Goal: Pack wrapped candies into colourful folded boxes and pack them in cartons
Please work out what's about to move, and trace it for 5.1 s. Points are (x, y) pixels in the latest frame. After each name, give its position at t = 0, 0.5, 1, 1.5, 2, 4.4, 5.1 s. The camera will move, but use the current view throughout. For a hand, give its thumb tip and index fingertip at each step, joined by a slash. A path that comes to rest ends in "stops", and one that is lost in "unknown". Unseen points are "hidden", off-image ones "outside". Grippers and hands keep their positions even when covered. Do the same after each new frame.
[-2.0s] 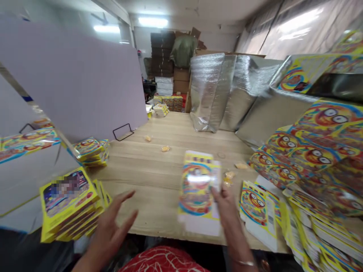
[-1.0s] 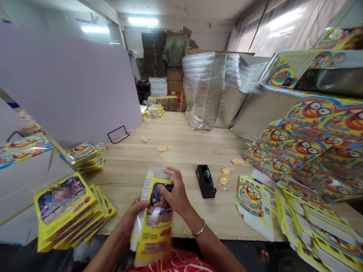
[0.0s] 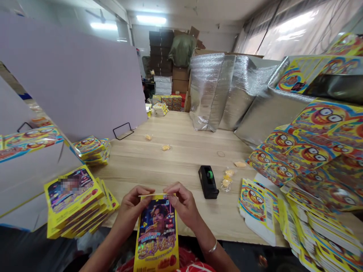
yellow printed candy box: (157, 232) (158, 233) (158, 184) (160, 190) (159, 188) (152, 190) (158, 205)
wrapped orange candy: (148, 138) (148, 138) (148, 138) (148, 138) (148, 138) (157, 162) (178, 165)
left hand: (152, 197)/(148, 196) (152, 195)/(157, 196) (154, 186)/(153, 183) (156, 191)/(156, 188) (155, 190)/(155, 190) (146, 196)/(146, 188) (151, 213)/(150, 198)
right hand: (170, 197)/(168, 192) (174, 194)/(171, 196) (217, 191)/(213, 190) (217, 188)/(214, 193) (181, 190)/(179, 192) (160, 167)/(156, 166) (168, 200)/(170, 191)

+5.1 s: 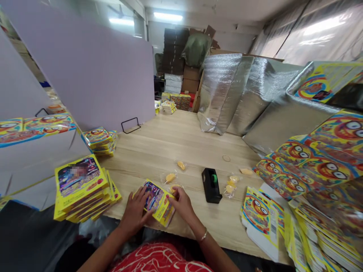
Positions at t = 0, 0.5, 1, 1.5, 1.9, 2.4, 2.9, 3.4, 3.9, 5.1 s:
yellow printed candy box: (158, 202) (156, 212) (153, 202) (149, 189) (149, 187) (150, 187) (151, 188) (151, 188) (153, 187) (146, 184)
wrapped orange candy: (181, 165) (181, 165) (181, 165) (181, 165) (181, 165) (181, 165) (181, 165) (181, 165) (181, 165) (160, 190)
wrapped orange candy: (173, 190) (173, 190) (171, 189) (177, 200) (161, 205) hidden hidden hidden hidden hidden
wrapped orange candy: (170, 178) (170, 178) (170, 178) (173, 194) (164, 198) hidden hidden hidden hidden hidden
left hand: (151, 209)/(151, 194) (156, 241)/(166, 214) (160, 224)/(162, 212) (155, 197)/(158, 195) (156, 195)/(160, 192) (149, 183)/(146, 176) (149, 183)/(146, 176) (148, 183)/(146, 176) (149, 184)/(147, 177) (152, 189)/(153, 184)
right hand: (169, 198)/(171, 190) (167, 196)/(168, 193) (174, 194)/(172, 191) (175, 199)/(175, 198) (163, 206)/(162, 207) (163, 215)/(160, 200) (158, 208)/(152, 200) (164, 206)/(162, 197) (147, 213)/(145, 193) (161, 205)/(160, 192)

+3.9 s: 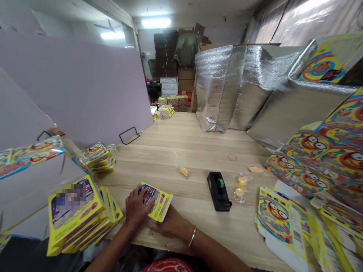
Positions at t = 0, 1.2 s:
yellow printed candy box: (155, 202) (146, 200)
wrapped orange candy: (184, 172) (163, 203)
left hand: (151, 198)/(148, 190) (154, 205)/(155, 198)
right hand: (150, 233)/(146, 210) (165, 221)/(162, 206)

